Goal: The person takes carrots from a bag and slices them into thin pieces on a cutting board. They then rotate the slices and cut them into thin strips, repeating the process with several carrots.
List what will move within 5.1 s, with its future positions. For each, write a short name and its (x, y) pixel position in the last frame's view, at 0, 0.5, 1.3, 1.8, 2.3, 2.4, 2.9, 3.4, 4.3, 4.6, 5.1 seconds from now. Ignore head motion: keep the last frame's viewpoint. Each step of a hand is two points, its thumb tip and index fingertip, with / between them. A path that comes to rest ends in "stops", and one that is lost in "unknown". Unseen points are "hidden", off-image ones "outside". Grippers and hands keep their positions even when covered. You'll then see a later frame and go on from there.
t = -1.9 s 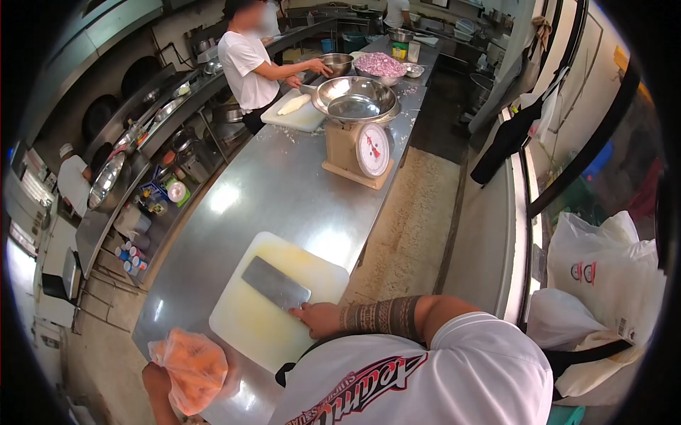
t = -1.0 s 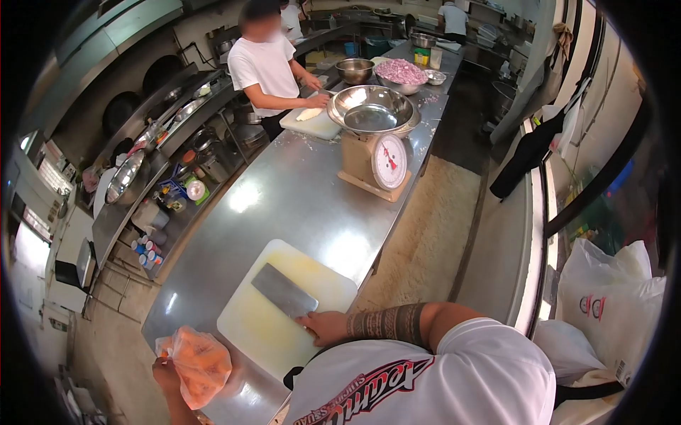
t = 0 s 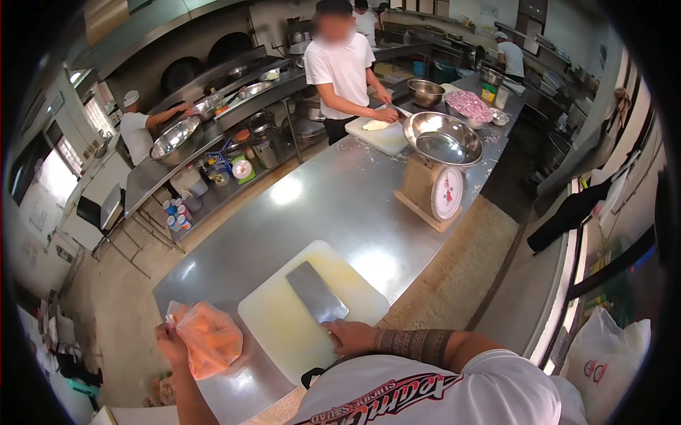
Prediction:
steel cleaver with wooden handle: (318, 293) (310, 293) (310, 295) (309, 296) (303, 300) (296, 306) (247, 361) (228, 374) (276, 349) (282, 344) (294, 325)
left hand: (170, 327)/(169, 327) (174, 327)/(175, 329) (160, 316)/(159, 315) (191, 349)/(187, 349) (242, 380)/(232, 371) (247, 376)/(239, 369) (198, 380)/(204, 371) (197, 383)/(197, 367) (236, 350)/(234, 336) (243, 346)/(241, 340) (276, 352)/(279, 349)
right hand: (338, 351)/(325, 324) (333, 350)/(321, 321) (334, 349)/(322, 321) (333, 349)/(322, 321) (340, 339)/(320, 322) (337, 338)/(320, 320) (299, 376)/(276, 362) (284, 389)/(267, 386) (333, 376)/(314, 367) (345, 367)/(320, 357) (354, 341)/(339, 330)

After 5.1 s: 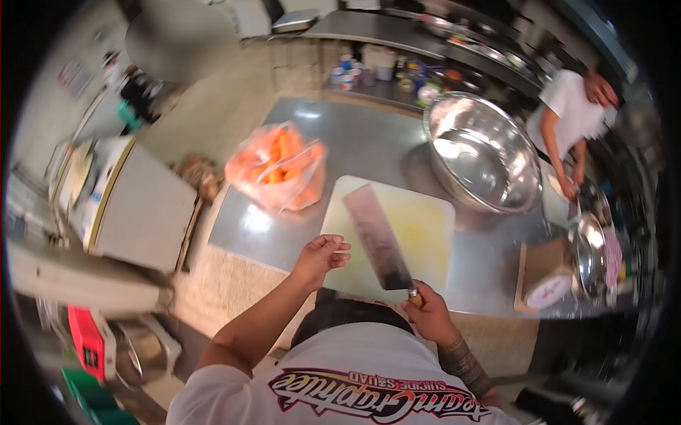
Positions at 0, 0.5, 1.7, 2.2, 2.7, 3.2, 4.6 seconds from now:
steel cleaver with wooden handle: (379, 240) (394, 233) (391, 235) (406, 245) (403, 244) stops
peeled orange carrot: hidden hidden (284, 162) (361, 241) (386, 238) stops
left hand: (337, 240)/(340, 241) (266, 172)/(256, 166) (284, 171)/(284, 156) (376, 249)/(365, 244) (386, 245)/(377, 228) (389, 244)/(387, 227) (385, 242)/(386, 232)
right hand: (402, 304)/(402, 284) (408, 285)/(412, 265) (394, 287)/(404, 269) (423, 296)/(428, 281) (418, 290)/(422, 279) (412, 290)/(418, 284) (412, 297)/(418, 290)

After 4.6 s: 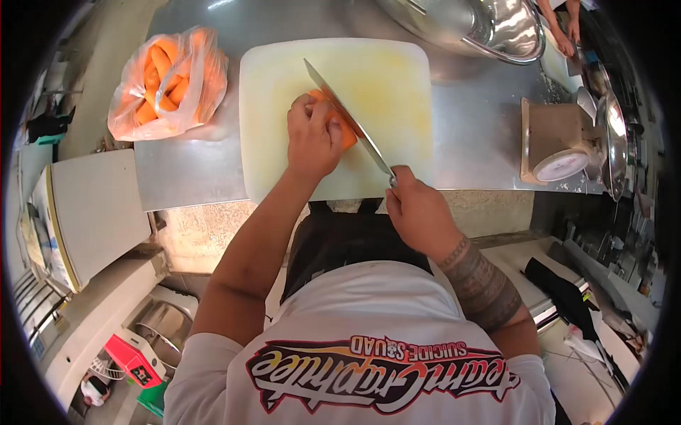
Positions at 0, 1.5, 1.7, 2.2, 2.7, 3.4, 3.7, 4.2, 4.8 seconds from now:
steel cleaver with wooden handle: (350, 119) (344, 113) (348, 118) (360, 130) (361, 131) (332, 108) (339, 113) (331, 108) (336, 116)
peeled orange carrot: (336, 119) (325, 132) (331, 128) (330, 126) (335, 125) (341, 117) stops
left hand: (332, 120)/(329, 105) (324, 140)/(321, 113) (328, 153)/(324, 115) (335, 156)/(324, 115) (332, 148)/(329, 111) stops
right hand: (391, 195)/(398, 182) (379, 185)/(385, 176) (389, 188)/(394, 177) (402, 211)/(406, 189) (405, 213)/(410, 194) (373, 178)/(379, 167) (392, 198)/(398, 185) (384, 187)/(387, 177) (389, 200)/(394, 186)

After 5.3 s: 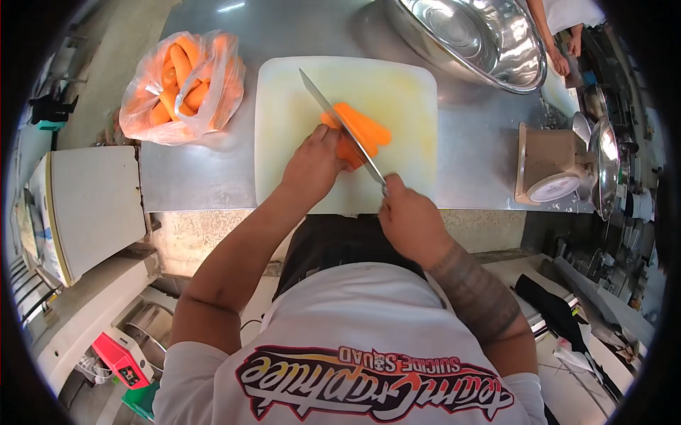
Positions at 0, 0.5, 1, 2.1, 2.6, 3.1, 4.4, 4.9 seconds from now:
steel cleaver with wooden handle: (344, 129) (332, 124) (331, 129) (350, 156) (351, 167) (438, 164) (425, 154) (429, 163)
peeled orange carrot: (355, 135) (355, 134) (354, 134) (357, 131) (357, 131) (357, 133) (380, 110) (381, 108)
left hand: (346, 166)/(336, 139) (342, 167)/(336, 146) (339, 161)/(331, 145) (341, 165)/(336, 159) (338, 168)/(335, 165) (344, 153)/(343, 139) (409, 110)/(414, 87) (186, 66)/(176, 75)
right hand: (386, 205)/(392, 193) (373, 195)/(376, 185) (374, 199)/(378, 189) (390, 229)/(395, 219) (390, 239)/(396, 230) (434, 237)/(441, 226) (419, 215)/(421, 204) (413, 225)/(419, 217)

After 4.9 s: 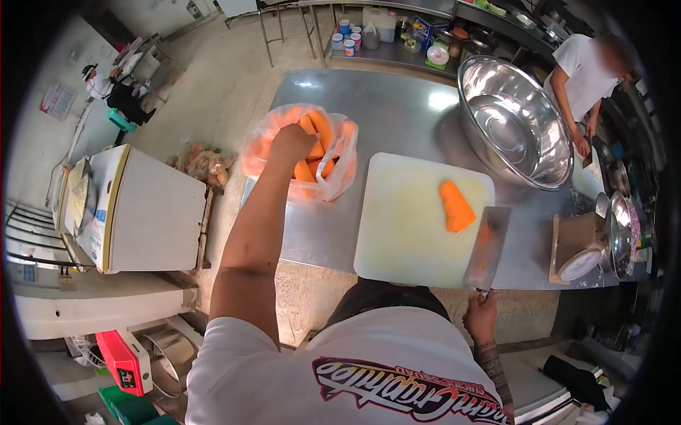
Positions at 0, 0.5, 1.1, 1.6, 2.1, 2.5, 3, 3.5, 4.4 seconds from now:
steel cleaver with wooden handle: (487, 250) (489, 236) (453, 235) (449, 226) (458, 224) (440, 201) (434, 203) (449, 215) (453, 227)
peeled orange carrot: hidden hidden (401, 222) (431, 222) (438, 216) (437, 214) (436, 216) stops
left hand: (317, 137)/(302, 141) (314, 133)/(302, 137) (404, 218)/(399, 210) (436, 236)/(426, 216) (439, 227)/(443, 218) (439, 228)/(440, 217) (437, 230)/(436, 220) (438, 246)/(438, 227) (435, 244)/(434, 223)
right hand: (472, 297)/(477, 291) (481, 288)/(486, 280) (473, 284)/(475, 270) (467, 276)/(473, 270) (479, 279)/(484, 272) (457, 252)/(463, 249) (453, 258)/(458, 254) (465, 267)/(471, 263) (475, 278)/(480, 276)

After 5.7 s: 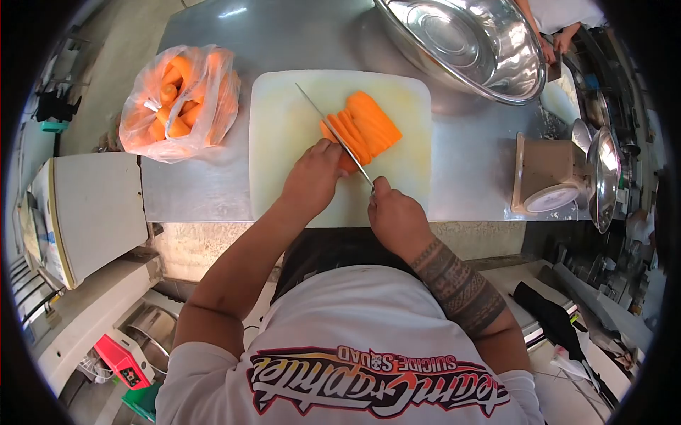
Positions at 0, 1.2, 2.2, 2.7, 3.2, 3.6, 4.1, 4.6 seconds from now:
steel cleaver with wooden handle: (336, 136) (345, 154) (340, 157) (350, 168) (349, 174) (353, 184) (439, 177) (387, 147)
peeled orange carrot: (344, 141) (344, 144) (347, 145) (347, 145) (348, 144) (348, 144) (355, 146) (365, 109)
left hand: (341, 172)/(337, 159) (339, 174)/(334, 164) (334, 172)/(331, 164) (335, 170)/(331, 163) (333, 171)/(328, 166) (333, 172)/(330, 170) (349, 154)/(352, 130) (378, 143)/(394, 119)
right hand: (374, 202)/(383, 198) (383, 227)/(391, 223) (377, 223)/(384, 221) (381, 233)/(391, 230) (381, 241)/(390, 235) (385, 247)/(392, 243) (431, 248)/(447, 226) (313, 188)/(352, 175)

